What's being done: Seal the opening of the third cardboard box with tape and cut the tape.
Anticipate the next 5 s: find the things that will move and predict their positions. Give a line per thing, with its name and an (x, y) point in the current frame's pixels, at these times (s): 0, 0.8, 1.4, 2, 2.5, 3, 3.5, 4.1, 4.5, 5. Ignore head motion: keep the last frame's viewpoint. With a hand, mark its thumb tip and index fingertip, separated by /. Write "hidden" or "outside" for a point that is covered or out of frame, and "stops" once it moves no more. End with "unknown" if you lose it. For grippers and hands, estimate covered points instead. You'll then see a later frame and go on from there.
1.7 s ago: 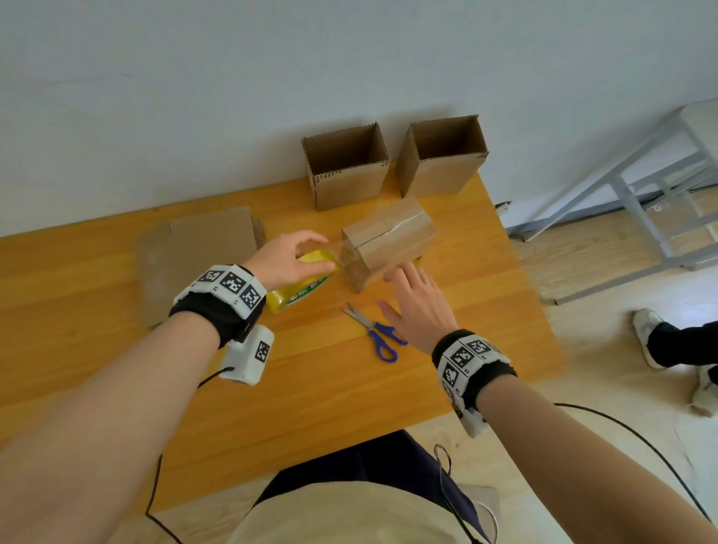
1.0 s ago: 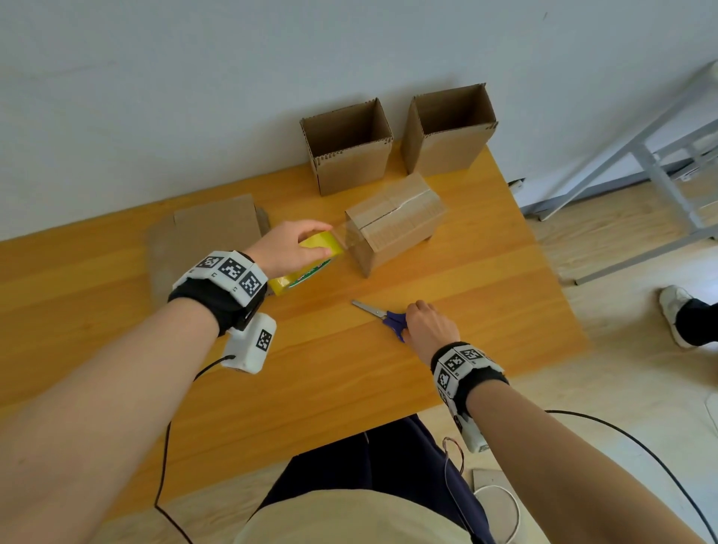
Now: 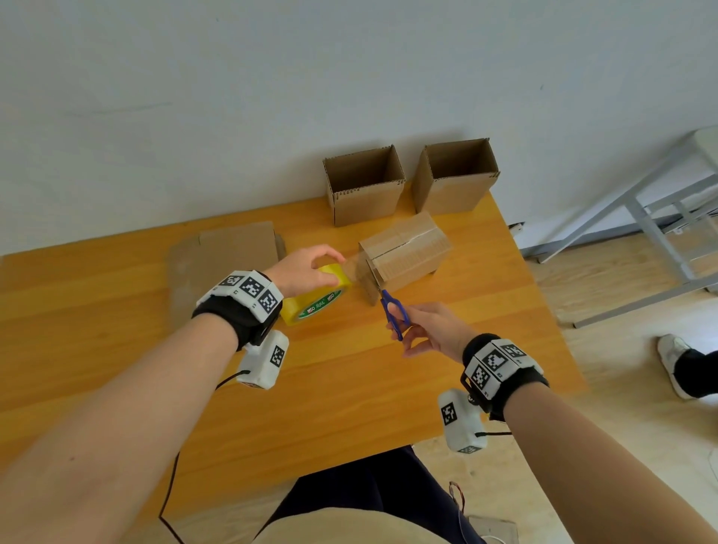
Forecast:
blue-handled scissors: (389, 304) (380, 297) (384, 297) (395, 301) (391, 297) (390, 293) (386, 297) (391, 295) (390, 297) (406, 292)
yellow tape roll: (315, 296) (309, 292) (316, 290) (342, 273) (331, 293) (335, 291) (336, 292) (340, 283) (331, 275) (344, 294)
left hand: (340, 280)/(349, 262) (338, 276)/(345, 259) (343, 281)/(346, 269) (340, 282)/(355, 272) (351, 285)/(358, 276) (354, 271)/(344, 280) (350, 273)/(343, 281) (351, 276)/(343, 280) (343, 276)/(338, 278) (349, 300)/(343, 288)
right hand: (390, 304)/(384, 327) (378, 298)/(379, 318) (388, 309)/(391, 320) (401, 314)/(407, 326) (387, 299)/(394, 319) (387, 296)/(392, 315) (383, 299)/(389, 320) (394, 308)/(405, 316) (395, 310)/(403, 317) (405, 302)/(412, 311)

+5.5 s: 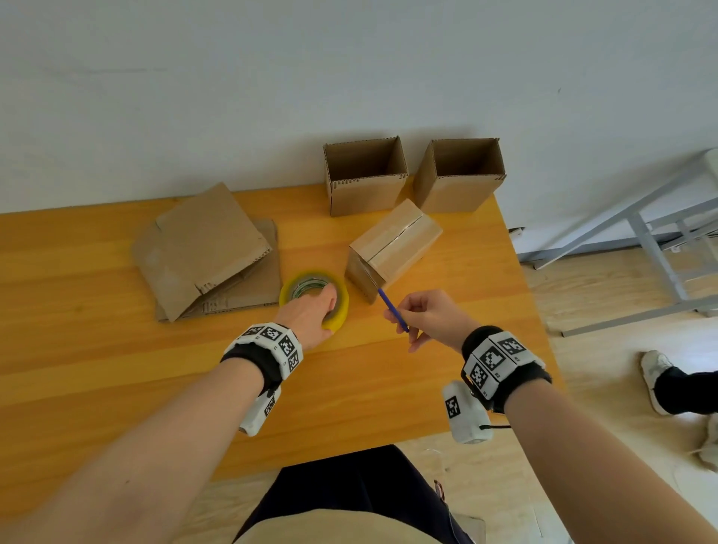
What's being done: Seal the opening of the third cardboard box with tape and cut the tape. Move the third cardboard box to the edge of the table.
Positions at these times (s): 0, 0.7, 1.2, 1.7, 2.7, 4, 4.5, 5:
small taped cardboard box: (393, 247) (393, 247) (393, 247) (411, 242) (397, 248) (391, 251) (387, 256) (398, 255)
blue-handled scissors: (386, 299) (384, 303) (379, 306) (389, 320) (383, 323) (390, 329) stops
yellow tape roll: (314, 301) (337, 286) stops
left hand: (330, 328)/(329, 307) (336, 271)/(351, 238) (334, 251)/(367, 243) (378, 257)/(371, 244) (352, 261)/(361, 218) (365, 249)/(342, 236) (339, 236)/(340, 252) (354, 259)/(354, 237)
right hand: (383, 313)/(389, 323) (378, 321)/(387, 318) (375, 320)/(388, 324) (404, 329)/(411, 329) (398, 312)/(402, 309) (412, 248)/(431, 229) (433, 231)/(425, 240) (443, 236)/(429, 238)

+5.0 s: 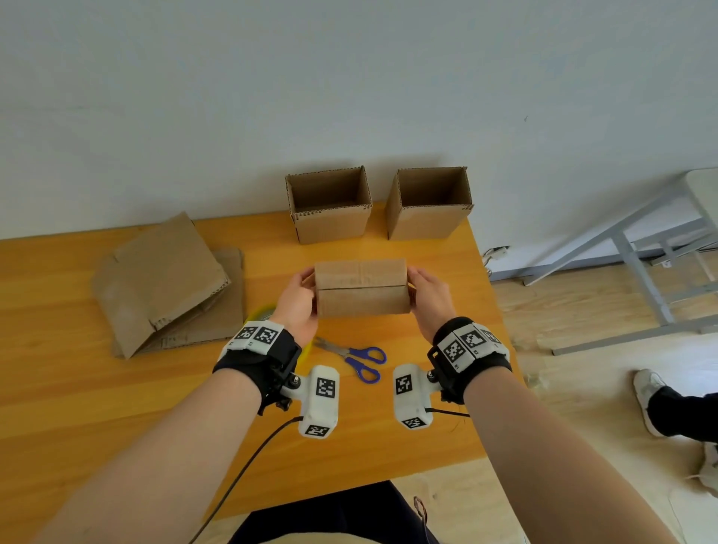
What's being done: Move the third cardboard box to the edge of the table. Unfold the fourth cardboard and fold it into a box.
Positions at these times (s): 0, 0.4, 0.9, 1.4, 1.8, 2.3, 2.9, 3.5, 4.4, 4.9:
small taped cardboard box: (361, 288) (382, 280) (428, 254) (441, 241) stops
foldable brown cardboard box: (160, 283) (160, 283) (160, 283) (160, 283) (160, 283) (160, 283) (157, 286) (169, 271) (327, 269) (311, 287)
left hand: (315, 293)/(317, 270) (334, 252)/(348, 254) (395, 251)/(393, 238) (396, 241)/(388, 222) (305, 222)/(306, 205) (116, 283)/(122, 262) (111, 329)/(105, 315) (132, 301)/(110, 292) (279, 283)/(266, 268) (265, 303)/(254, 298)
right hand: (407, 269)/(394, 271) (427, 280)/(431, 259) (479, 250)/(476, 250) (488, 235)/(493, 224) (407, 208)/(410, 192) (200, 253)/(217, 242) (189, 273)/(208, 246) (211, 265)/(237, 231) (373, 280)/(379, 265) (359, 289)/(363, 277)

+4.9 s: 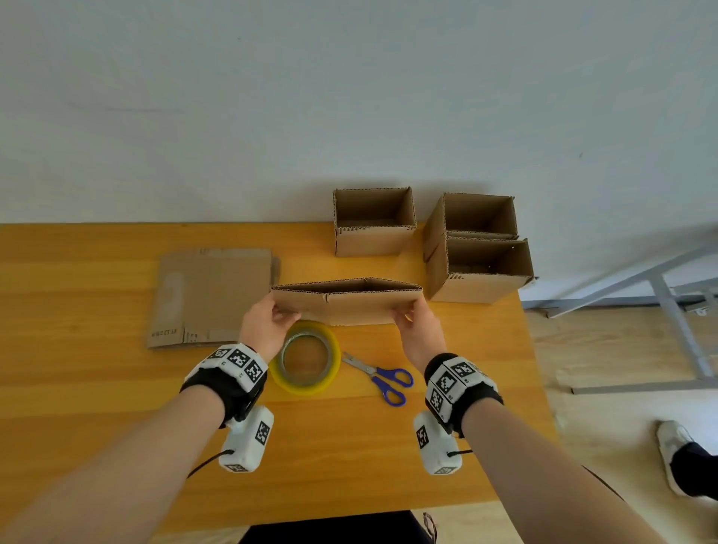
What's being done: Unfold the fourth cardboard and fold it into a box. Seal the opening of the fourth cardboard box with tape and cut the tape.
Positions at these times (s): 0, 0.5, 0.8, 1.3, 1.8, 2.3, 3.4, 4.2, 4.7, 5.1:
yellow tape roll: (305, 357) (305, 357) (305, 357) (305, 357) (305, 357) (305, 357) (305, 357) (310, 358) (311, 357) (284, 336)
foldable brown cardboard box: (347, 302) (351, 285) (350, 280) (351, 285) (350, 287) (348, 292) (354, 289) stops
left hand: (301, 313)/(290, 307) (297, 299)/(298, 273) (300, 275)/(301, 254) (304, 259)/(313, 260) (316, 287)/(315, 244) (313, 287)/(330, 263) (333, 284)/(340, 261) (312, 398)/(311, 378) (303, 395)/(310, 377) (283, 350)/(294, 330)
right hand: (395, 309)/(399, 297) (388, 306)/(397, 286) (393, 308)/(388, 288) (399, 278)/(389, 280) (378, 289)/(388, 271) (384, 296)/(374, 266) (362, 290)/(366, 259) (356, 304)/(349, 269) (358, 303)/(348, 270) (356, 306)/(346, 278)

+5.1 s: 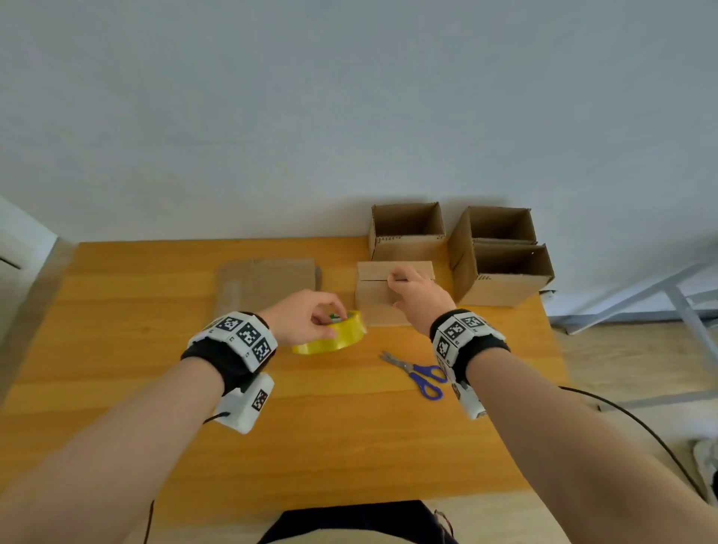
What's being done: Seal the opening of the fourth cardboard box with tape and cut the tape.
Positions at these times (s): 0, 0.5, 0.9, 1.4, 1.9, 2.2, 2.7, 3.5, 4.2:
yellow tape roll: (331, 333) (346, 270) (357, 264) (363, 264) (364, 258) (359, 258) (365, 247) (388, 248) (398, 257)
left hand: (339, 336)/(348, 320) (362, 259)/(368, 252) (379, 251)/(385, 249) (383, 250)/(389, 247) (364, 274)/(368, 234) (348, 267)/(335, 229) (347, 254)/(344, 255) (366, 251)/(361, 250) (377, 262)/(376, 263)
right hand: (397, 302)/(387, 279) (396, 295)/(387, 276) (395, 265)/(384, 262) (397, 256)/(393, 257) (394, 262)/(396, 259) (398, 265)/(402, 261) (410, 272)/(412, 265) (441, 274)/(439, 268) (446, 287)/(446, 276)

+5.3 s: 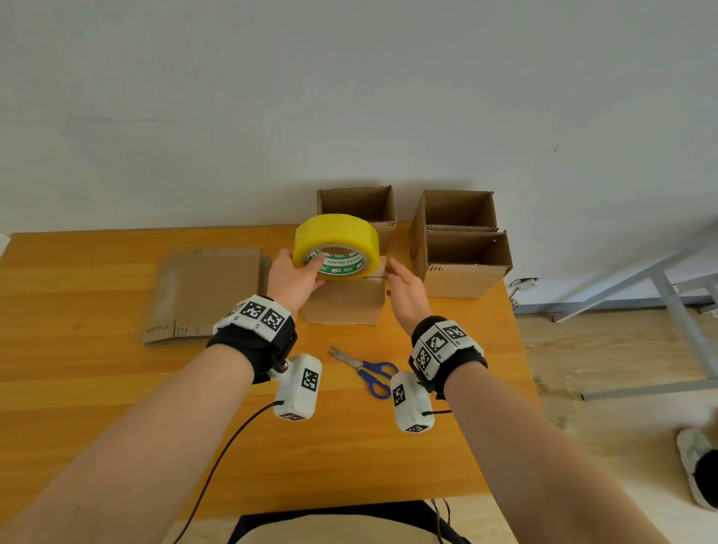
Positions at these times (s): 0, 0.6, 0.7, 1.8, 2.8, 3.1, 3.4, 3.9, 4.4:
yellow tape roll: (337, 248) (339, 253) (338, 255) (281, 256) (257, 268) (257, 275) (258, 280) (255, 281) (254, 298)
foldable brown cardboard box: (346, 295) (340, 296) (339, 296) (336, 293) (339, 290) (337, 291) (342, 292) (350, 292) (361, 291)
left hand: (321, 253)/(310, 253) (319, 263)/(309, 257) (317, 261)/(307, 254) (251, 261)/(250, 237) (232, 274)/(233, 249) (233, 278)/(234, 256) (239, 285)/(237, 264) (267, 271)/(261, 276) (277, 291)/(291, 274)
right hand: (386, 274)/(385, 260) (350, 308)/(372, 251) (351, 307)/(370, 251) (333, 309)/(344, 246) (337, 307)/(346, 249) (307, 317)/(316, 246) (297, 314)/(295, 255) (309, 311)/(303, 261) (330, 314)/(322, 261)

